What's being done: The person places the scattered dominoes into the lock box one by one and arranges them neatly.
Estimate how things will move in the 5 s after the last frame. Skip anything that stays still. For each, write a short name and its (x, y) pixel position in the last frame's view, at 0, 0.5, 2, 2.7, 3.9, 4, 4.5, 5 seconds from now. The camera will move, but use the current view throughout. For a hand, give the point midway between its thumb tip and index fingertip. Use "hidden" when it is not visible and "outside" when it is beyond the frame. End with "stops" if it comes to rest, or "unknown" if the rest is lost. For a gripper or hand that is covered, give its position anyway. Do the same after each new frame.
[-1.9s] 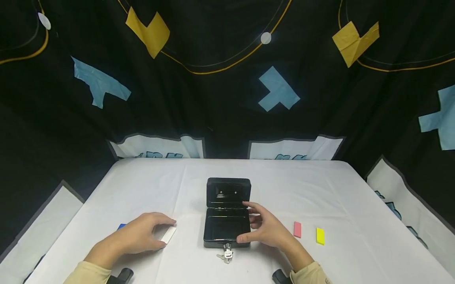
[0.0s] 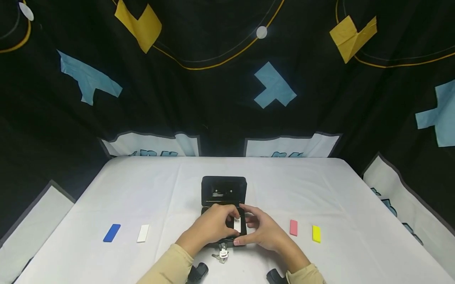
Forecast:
white domino: (143, 234) (143, 234) (175, 221) (222, 221) (234, 226) stops
left hand: (233, 225) (232, 222) (172, 222) (218, 220) (215, 220) (209, 219) (146, 229) (113, 233)

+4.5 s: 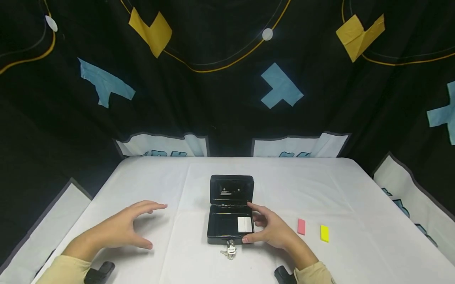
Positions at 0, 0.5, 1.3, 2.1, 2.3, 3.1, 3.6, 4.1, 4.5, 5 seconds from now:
blue domino: (126, 226) (126, 226) (132, 226) (185, 220) (204, 220) (235, 225) stops
left hand: (157, 224) (127, 228) (130, 224) (182, 221) (202, 219) (231, 224) (221, 205) (216, 213) stops
right hand: (240, 219) (240, 219) (240, 219) (240, 219) (240, 218) (240, 218) (240, 219) (240, 218) (257, 213) (269, 227)

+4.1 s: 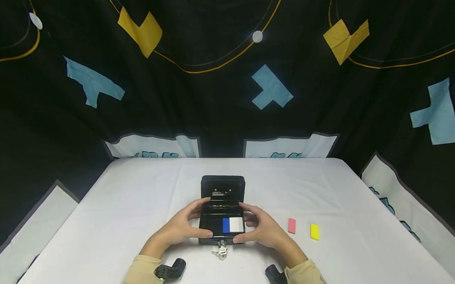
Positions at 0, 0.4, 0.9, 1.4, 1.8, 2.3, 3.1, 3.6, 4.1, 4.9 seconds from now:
blue domino: hidden (267, 228) (267, 228) (264, 225) (234, 217) (210, 222) (204, 224) stops
right hand: (231, 218) (248, 213) (260, 227) (256, 225) (226, 219) (203, 223) (200, 224) (233, 208) (272, 213) (280, 226)

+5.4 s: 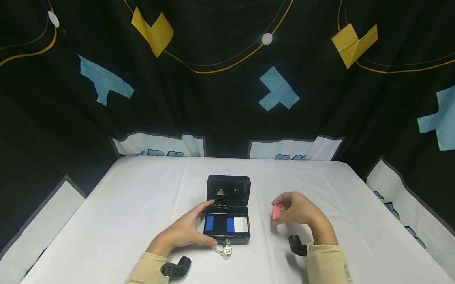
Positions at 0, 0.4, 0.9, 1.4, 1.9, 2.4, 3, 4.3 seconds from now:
pink domino: (276, 212) (258, 209) (235, 217) (217, 223) stops
right hand: (268, 214) (250, 211) (227, 219) (210, 225) (209, 225) (219, 213) (279, 205) (304, 230)

